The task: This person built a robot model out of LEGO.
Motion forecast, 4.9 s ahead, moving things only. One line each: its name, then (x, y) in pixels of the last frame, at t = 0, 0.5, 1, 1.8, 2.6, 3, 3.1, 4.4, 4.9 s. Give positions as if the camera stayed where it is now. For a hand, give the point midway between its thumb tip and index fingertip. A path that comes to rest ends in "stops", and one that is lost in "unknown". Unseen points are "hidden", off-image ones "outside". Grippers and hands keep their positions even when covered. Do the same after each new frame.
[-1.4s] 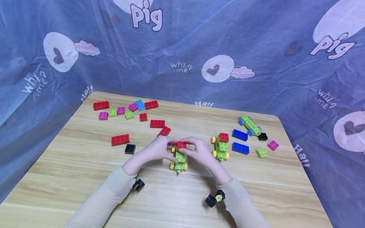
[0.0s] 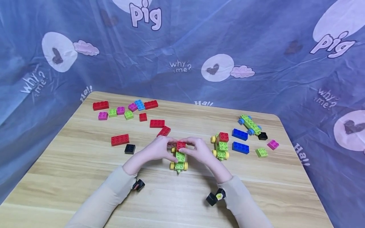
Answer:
green LEGO car with yellow wheels and red top brick: (180, 157) (180, 158) (180, 158) (180, 158) (180, 158) (180, 158) (180, 157) (169, 154) (156, 156)
left hand: (182, 153) (182, 153) (182, 154) (182, 153) (181, 152) (182, 147) (182, 147) (171, 144) (158, 146)
right hand: (182, 146) (182, 147) (182, 147) (183, 147) (185, 145) (187, 146) (187, 147) (176, 144) (163, 146)

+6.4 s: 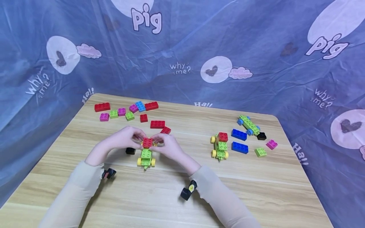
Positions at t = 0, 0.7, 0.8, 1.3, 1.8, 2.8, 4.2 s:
left hand: (146, 144) (145, 144) (145, 143) (145, 141) (145, 132) (138, 97) (141, 99)
right hand: (152, 144) (151, 143) (151, 143) (154, 143) (162, 143) (179, 149) (181, 152)

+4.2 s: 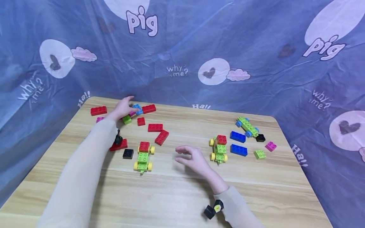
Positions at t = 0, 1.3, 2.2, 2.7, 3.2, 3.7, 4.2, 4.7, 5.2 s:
light blue 2x4 LEGO brick: (138, 110) (138, 109) (136, 104) (140, 99) (153, 100) (167, 118) (180, 149) (183, 157) (184, 162)
left hand: (138, 102) (140, 107) (138, 101) (142, 97) (155, 99) (170, 116) (184, 147) (188, 156) (188, 161)
right hand: (179, 156) (180, 155) (180, 155) (181, 154) (186, 152) (191, 152) (193, 153) (191, 158) (190, 162)

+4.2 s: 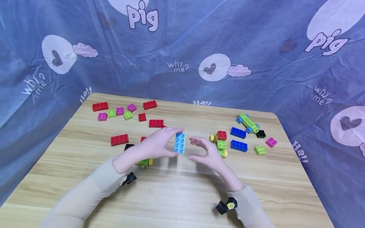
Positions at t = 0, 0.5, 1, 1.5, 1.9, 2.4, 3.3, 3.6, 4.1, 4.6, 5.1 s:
light blue 2x4 LEGO brick: (180, 143) (183, 152) (184, 156) (185, 160) (184, 167) (183, 172) stops
left hand: (185, 142) (188, 151) (189, 157) (187, 159) (184, 166) (182, 170) (181, 172) (181, 172) (180, 172) (184, 172) (183, 174)
right hand: (193, 148) (191, 154) (190, 158) (192, 161) (190, 167) (189, 172) (189, 173) (190, 172) (192, 171) (192, 178) (192, 178)

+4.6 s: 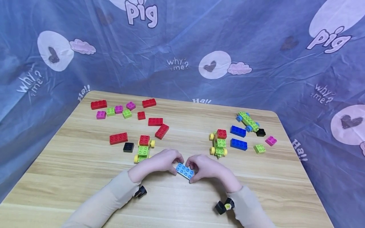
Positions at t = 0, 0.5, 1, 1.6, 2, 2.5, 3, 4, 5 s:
right hand: (191, 177) (192, 177) (192, 177) (192, 174) (190, 154) (179, 136) (169, 130) (165, 133) (168, 133)

